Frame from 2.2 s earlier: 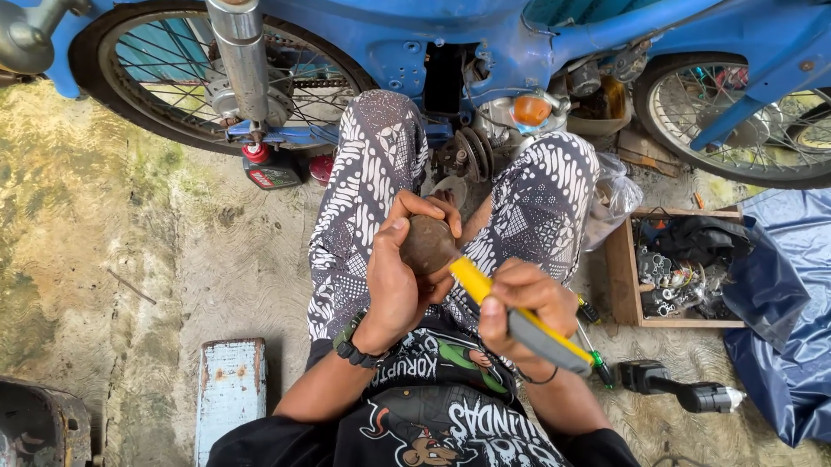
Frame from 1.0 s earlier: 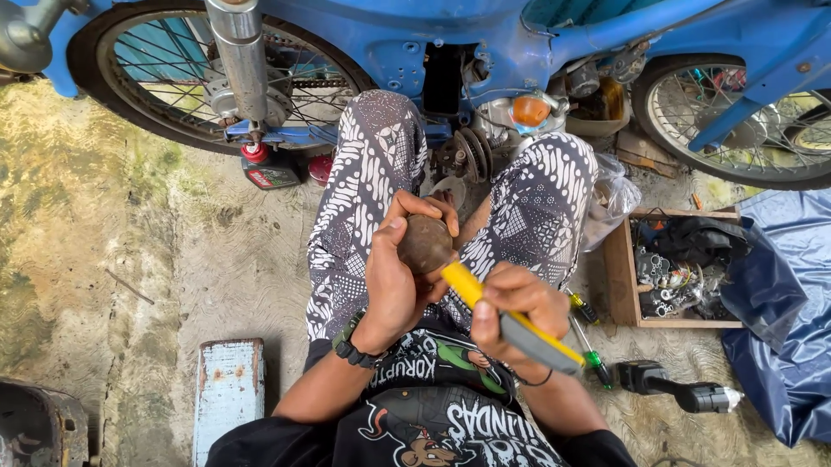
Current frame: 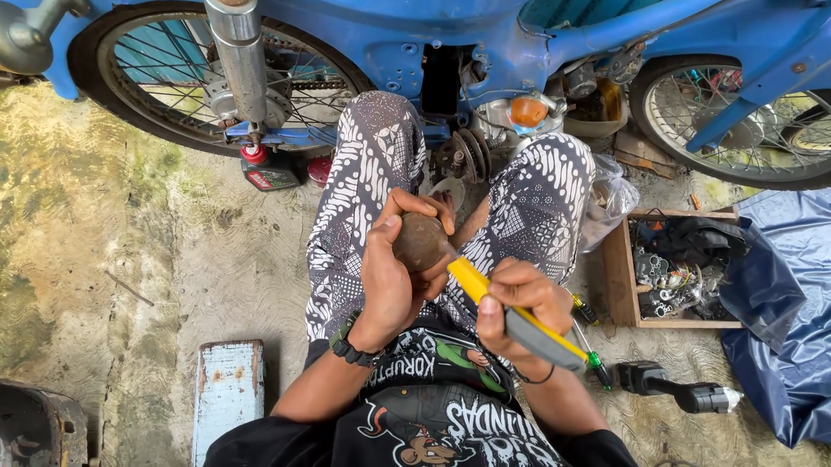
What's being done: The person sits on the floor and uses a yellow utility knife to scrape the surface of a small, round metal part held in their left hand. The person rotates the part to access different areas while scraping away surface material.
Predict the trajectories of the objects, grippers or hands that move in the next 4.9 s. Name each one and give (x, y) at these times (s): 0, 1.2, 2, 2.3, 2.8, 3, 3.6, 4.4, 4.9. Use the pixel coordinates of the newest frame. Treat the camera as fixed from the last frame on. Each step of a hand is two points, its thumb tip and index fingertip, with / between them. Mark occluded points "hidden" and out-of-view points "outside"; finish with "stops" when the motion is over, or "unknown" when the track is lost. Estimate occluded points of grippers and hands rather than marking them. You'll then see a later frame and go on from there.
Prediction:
yellow and gray utility knife: (512, 314) (509, 307) (506, 309) (502, 319) (560, 285) (555, 280) (521, 149) (549, 273) (543, 298)
round brown metal piston: (419, 241) (420, 244) (420, 245) (421, 245) (416, 234) (417, 237) (388, 225) (418, 224) (441, 228)
left hand: (401, 214)/(430, 214) (401, 218)/(429, 219) (402, 218)/(431, 220) (402, 217)/(431, 218) (441, 242)/(433, 210) (448, 234)/(442, 220) (400, 205)/(396, 198) (380, 206)/(428, 191) (402, 209)/(452, 194)
right hand: (491, 293)/(495, 298) (488, 288)/(493, 293) (483, 293)/(489, 298) (476, 294)/(483, 302) (556, 266)/(555, 271) (547, 259)/(547, 265) (528, 125)/(503, 144) (533, 265)/(519, 243) (484, 262)/(502, 258)

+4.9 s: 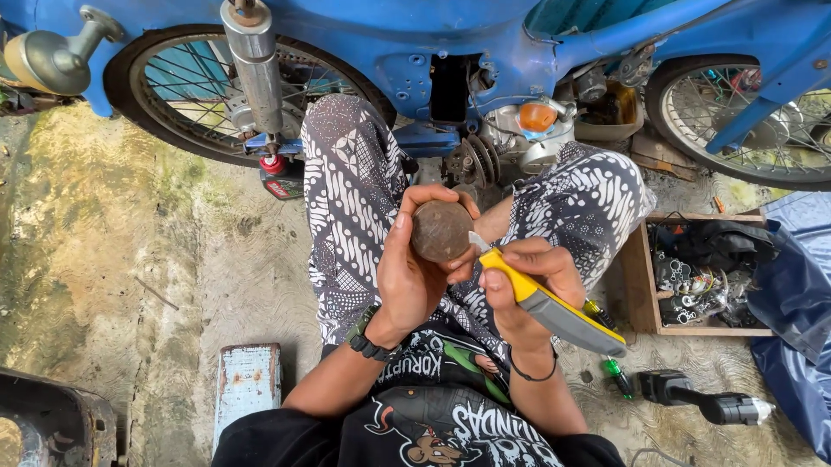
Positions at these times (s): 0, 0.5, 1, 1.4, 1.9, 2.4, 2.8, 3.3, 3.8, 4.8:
yellow and gray utility knife: (545, 300) (523, 325) (526, 327) (541, 318) (543, 324) (541, 326) (534, 331) (529, 328) (532, 324) (537, 325)
round brown metal piston: (441, 231) (441, 240) (444, 243) (447, 248) (450, 250) (445, 249) stops
left hand: (404, 213)/(453, 198) (411, 219)/(454, 212) (417, 218)/(456, 217) (423, 221)/(460, 225) (427, 218)/(462, 223) (424, 217)/(456, 222) (422, 218)/(452, 221) (422, 216)/(450, 222) (422, 214)/(452, 220) (419, 222)/(451, 224)
right hand: (487, 265)/(505, 260) (461, 280)/(484, 285) (466, 285)/(482, 291) (481, 272)/(495, 279) (487, 280)/(503, 288) (487, 280)/(500, 290) (476, 295)/(491, 304) (472, 289)/(489, 297) (477, 280)/(491, 295) (482, 278)/(498, 289)

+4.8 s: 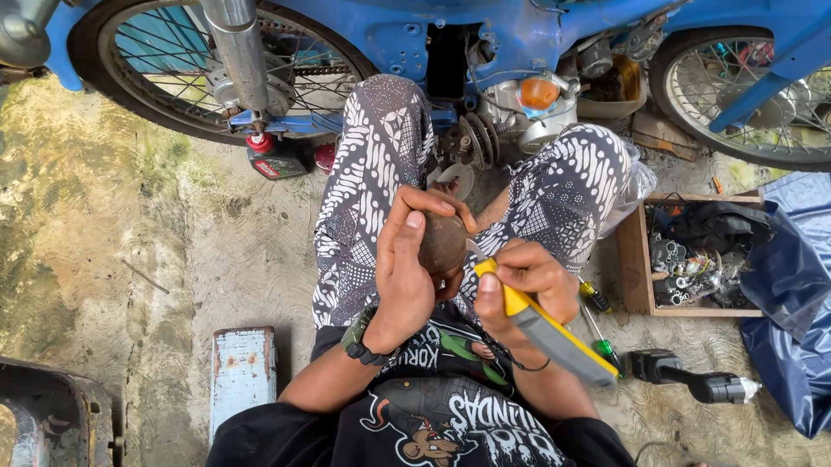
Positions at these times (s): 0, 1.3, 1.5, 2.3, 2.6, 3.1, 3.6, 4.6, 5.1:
yellow and gray utility knife: (539, 319) (523, 323) (529, 318) (523, 325) (519, 329) (524, 325) (527, 322) (528, 315) (520, 328)
right hand: (483, 269)/(499, 280) (474, 274)/(483, 285) (478, 268)/(487, 277) (466, 274)/(481, 281) (461, 278)/(476, 289) (466, 270)/(479, 283) (475, 272)/(484, 287) (475, 267)/(486, 280) (468, 274)/(474, 289)

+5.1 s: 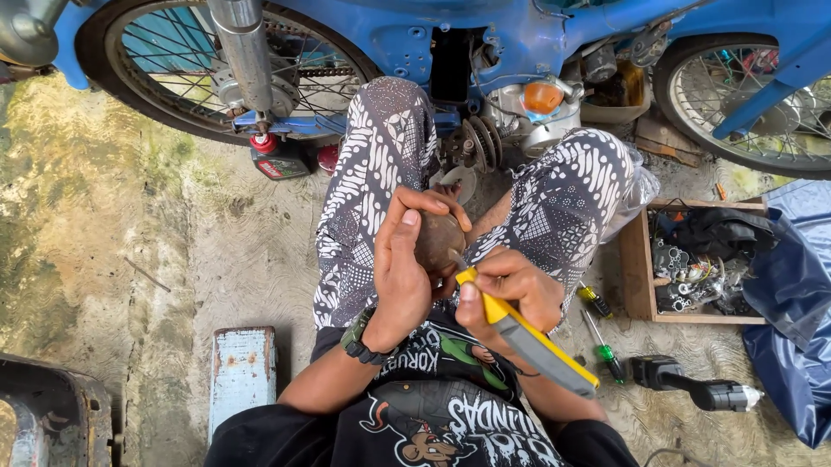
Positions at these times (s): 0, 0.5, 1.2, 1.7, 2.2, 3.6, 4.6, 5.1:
yellow and gray utility knife: (521, 331) (518, 333) (520, 325) (520, 324) (529, 319) stops
left hand: (409, 207)/(441, 210) (411, 209)/(442, 212) (410, 208)/(441, 213) (405, 209)/(437, 212) (407, 210)/(439, 215) (401, 211)/(450, 215) (403, 210)/(456, 219) (407, 213)/(459, 218)
right hand: (469, 277)/(475, 291) (461, 283)/(479, 294) (470, 274)/(483, 283) (473, 273)/(482, 285) (476, 268)/(487, 279) (483, 265)/(493, 272) (481, 270)/(494, 282) (483, 270)/(495, 281)

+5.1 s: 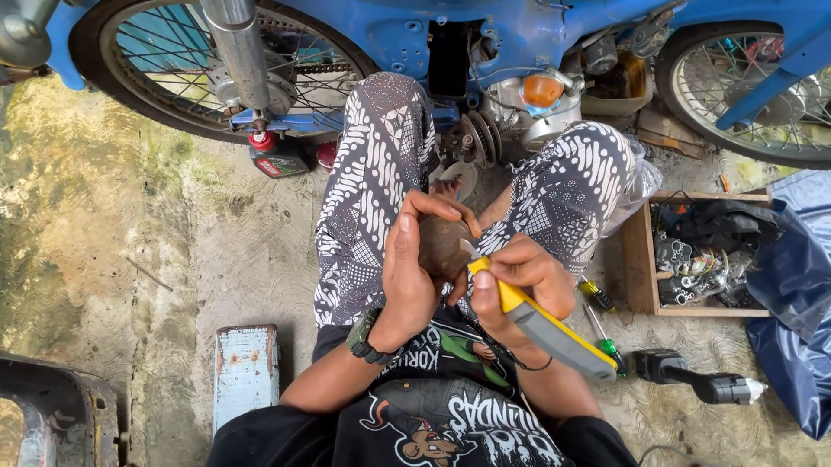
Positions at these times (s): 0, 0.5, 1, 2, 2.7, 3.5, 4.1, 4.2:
yellow and gray utility knife: (535, 315) (527, 321) (518, 330) (520, 327) (523, 322) (532, 317) (533, 312) (515, 332)
right hand: (482, 268)/(494, 279) (472, 272)/(487, 286) (461, 279)/(475, 293) (467, 277)/(481, 288) (466, 273)/(482, 288) (476, 270)/(492, 280) (473, 269)/(485, 278) (456, 285)/(472, 293)

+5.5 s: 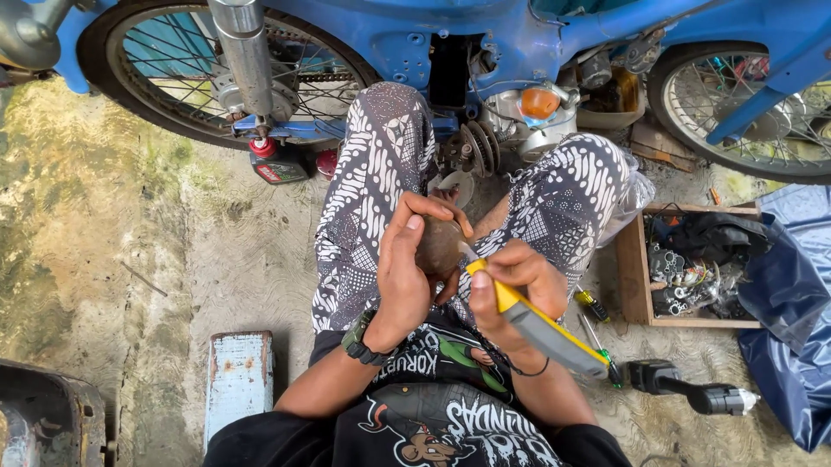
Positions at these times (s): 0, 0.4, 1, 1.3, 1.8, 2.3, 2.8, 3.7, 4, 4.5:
yellow and gray utility knife: (530, 315) (512, 334) (511, 331) (516, 327) (510, 333) (522, 324) (519, 329) (528, 316) stops
right hand: (481, 270)/(492, 279) (459, 289)/(474, 299) (455, 286)/(471, 298) (464, 284)/(477, 294) (458, 287)/(469, 298) (471, 280)/(484, 287) (468, 282)/(479, 291) (477, 269)/(488, 281) stops

